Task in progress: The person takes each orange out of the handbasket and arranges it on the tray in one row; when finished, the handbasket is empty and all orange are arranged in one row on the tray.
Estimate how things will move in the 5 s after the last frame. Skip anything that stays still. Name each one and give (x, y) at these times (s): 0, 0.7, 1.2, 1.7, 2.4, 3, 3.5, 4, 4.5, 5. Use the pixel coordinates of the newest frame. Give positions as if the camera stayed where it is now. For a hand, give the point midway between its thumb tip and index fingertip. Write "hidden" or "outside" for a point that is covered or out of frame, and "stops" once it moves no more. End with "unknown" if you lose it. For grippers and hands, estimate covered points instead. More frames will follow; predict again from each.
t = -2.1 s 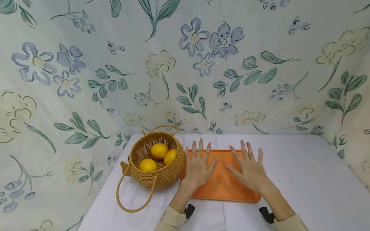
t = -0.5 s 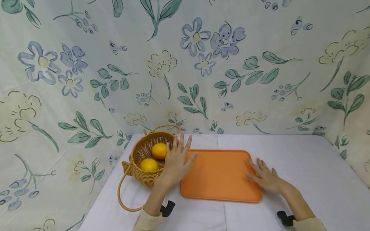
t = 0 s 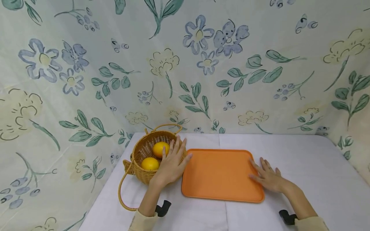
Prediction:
left hand: (191, 147) (191, 149) (179, 151) (179, 158) (176, 154) (168, 140) (170, 140) (171, 144) (167, 149) (166, 147)

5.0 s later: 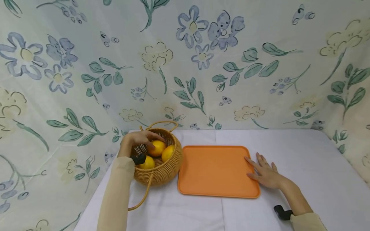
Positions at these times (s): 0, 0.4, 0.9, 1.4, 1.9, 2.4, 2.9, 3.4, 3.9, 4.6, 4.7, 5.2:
orange: (157, 148) (155, 150) (155, 150) (154, 152) (154, 151) (153, 147) (153, 145) (154, 139) (169, 125) (198, 133) (199, 136) (201, 147)
left hand: (162, 145) (162, 148) (163, 148) (163, 148) (163, 147) (163, 144) (162, 142) (163, 135) (175, 121) (204, 126) (205, 129) (206, 140)

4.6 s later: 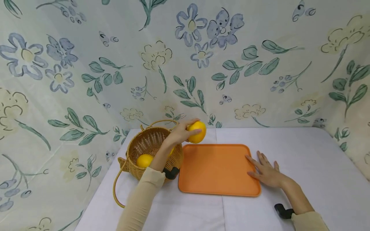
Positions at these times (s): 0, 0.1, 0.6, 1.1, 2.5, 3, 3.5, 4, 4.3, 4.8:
orange: (197, 132) (198, 135) (200, 145) (199, 147) stops
left hand: (204, 125) (205, 128) (206, 138) (204, 141) (203, 141) (204, 140) (206, 135) (216, 105) (207, 90) (180, 100)

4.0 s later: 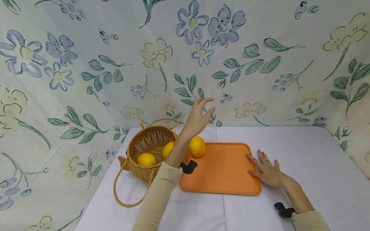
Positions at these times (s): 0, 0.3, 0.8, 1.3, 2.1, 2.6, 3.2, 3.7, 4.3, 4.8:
left hand: (217, 104) (209, 88) (181, 99) (166, 125) (168, 139) (170, 145) (169, 146) (168, 148) stops

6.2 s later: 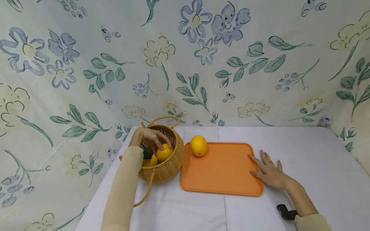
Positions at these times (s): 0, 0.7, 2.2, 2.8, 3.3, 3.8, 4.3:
orange: (164, 152) (164, 151) (170, 126) (200, 126) (215, 136) (220, 145) (221, 149)
left hand: (170, 150) (170, 148) (167, 126) (201, 126) (221, 137) (227, 148) (229, 150)

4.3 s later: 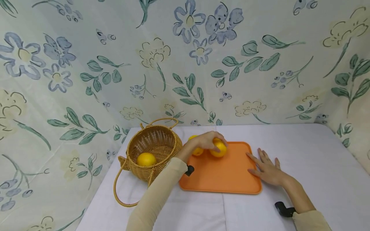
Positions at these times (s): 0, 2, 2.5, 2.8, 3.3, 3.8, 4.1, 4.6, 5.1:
orange: (218, 148) (214, 147) (214, 147) (214, 147) (225, 147) (230, 146) (233, 146) (238, 146) (238, 146)
left hand: (226, 149) (222, 147) (222, 147) (223, 147) (226, 145) (226, 145) (225, 145) (221, 140) (204, 129)

